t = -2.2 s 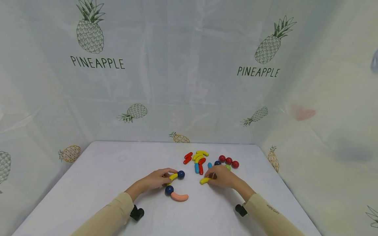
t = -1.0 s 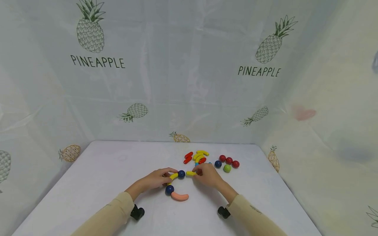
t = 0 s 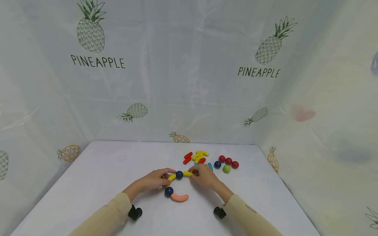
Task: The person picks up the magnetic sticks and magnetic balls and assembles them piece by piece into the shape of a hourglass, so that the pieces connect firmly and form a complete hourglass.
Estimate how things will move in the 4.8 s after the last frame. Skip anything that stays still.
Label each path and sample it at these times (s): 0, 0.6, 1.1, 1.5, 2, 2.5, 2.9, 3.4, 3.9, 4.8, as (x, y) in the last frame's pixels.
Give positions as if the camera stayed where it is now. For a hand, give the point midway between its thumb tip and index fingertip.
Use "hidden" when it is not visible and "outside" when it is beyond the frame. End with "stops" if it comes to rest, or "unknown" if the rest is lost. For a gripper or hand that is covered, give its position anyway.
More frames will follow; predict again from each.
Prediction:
yellow curved magnetic stick: (189, 174) (185, 173) (181, 173) (178, 174) (175, 175) stops
yellow curved magnetic stick: (169, 180) (167, 183) (164, 188) (162, 190) (161, 193) stops
dark blue magnetic ball: (179, 175) (174, 176) (171, 177) (168, 178) (167, 182) stops
dark blue magnetic ball: (169, 191) (169, 195) (168, 197) (167, 199) (169, 202) stops
right hand: (190, 176) (186, 175) (183, 175) (181, 176) (179, 177) (179, 178) (186, 176) (217, 172) (227, 172) (224, 172)

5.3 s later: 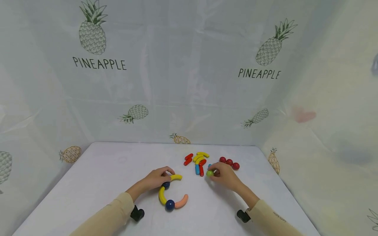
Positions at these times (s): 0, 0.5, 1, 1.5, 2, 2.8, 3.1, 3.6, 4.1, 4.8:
green magnetic ball: (210, 174) (195, 176) (188, 178) (185, 179) stops
right hand: (210, 176) (194, 178) (187, 180) (184, 182) (183, 182) (190, 187) (188, 194) (184, 201) stops

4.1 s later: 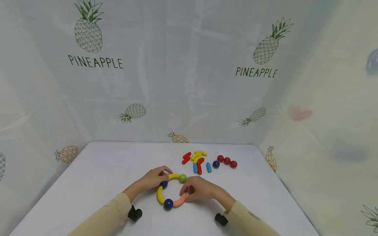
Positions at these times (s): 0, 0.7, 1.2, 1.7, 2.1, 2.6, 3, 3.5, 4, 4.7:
dark blue magnetic ball: (168, 204) (168, 204) (170, 204) (172, 203) (174, 202) (176, 201) stops
pink curved magnetic stick: (180, 201) (181, 200) (181, 199) (183, 196) (184, 195) (185, 193) stops
right hand: (182, 200) (184, 200) (184, 197) (184, 193) (185, 190) (186, 184) stops

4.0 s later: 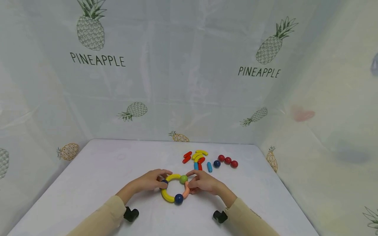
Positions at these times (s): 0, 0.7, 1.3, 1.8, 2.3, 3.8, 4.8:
light blue short magnetic stick: (209, 167) (209, 167) (209, 167) (209, 166) (210, 167) (193, 169) (186, 171)

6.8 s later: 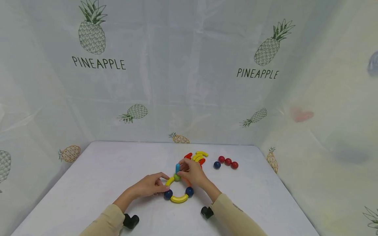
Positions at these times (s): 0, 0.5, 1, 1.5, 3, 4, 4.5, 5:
left hand: (169, 188) (172, 174) (177, 172) (179, 172) (175, 172) stops
right hand: (178, 172) (178, 172) (179, 173) (191, 168) (203, 177) (202, 180) (201, 182) (196, 182)

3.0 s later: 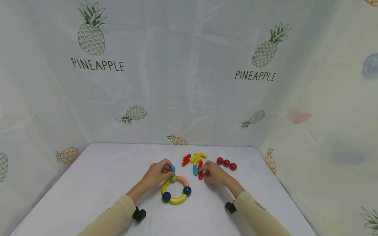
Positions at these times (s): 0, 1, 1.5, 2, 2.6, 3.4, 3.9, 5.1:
yellow curved magnetic stick: (178, 200) (178, 200) (178, 200) (178, 200) (178, 200) (184, 196) (187, 192) (188, 189)
dark blue magnetic ball: (167, 197) (167, 197) (167, 197) (167, 197) (167, 197) (172, 198) (176, 197) (178, 196)
dark blue magnetic ball: (187, 191) (187, 191) (187, 191) (187, 191) (187, 191) (188, 185) (186, 180) (185, 178)
pink curved magnetic stick: (183, 180) (183, 180) (183, 180) (183, 180) (183, 180) (180, 177) (177, 176) (175, 175)
red short magnetic stick: (200, 175) (200, 178) (198, 180) (194, 178) (189, 182) (189, 177) (188, 172) (186, 170)
right hand: (202, 178) (201, 181) (200, 184) (195, 184) (189, 186) (189, 181) (188, 177) (197, 170)

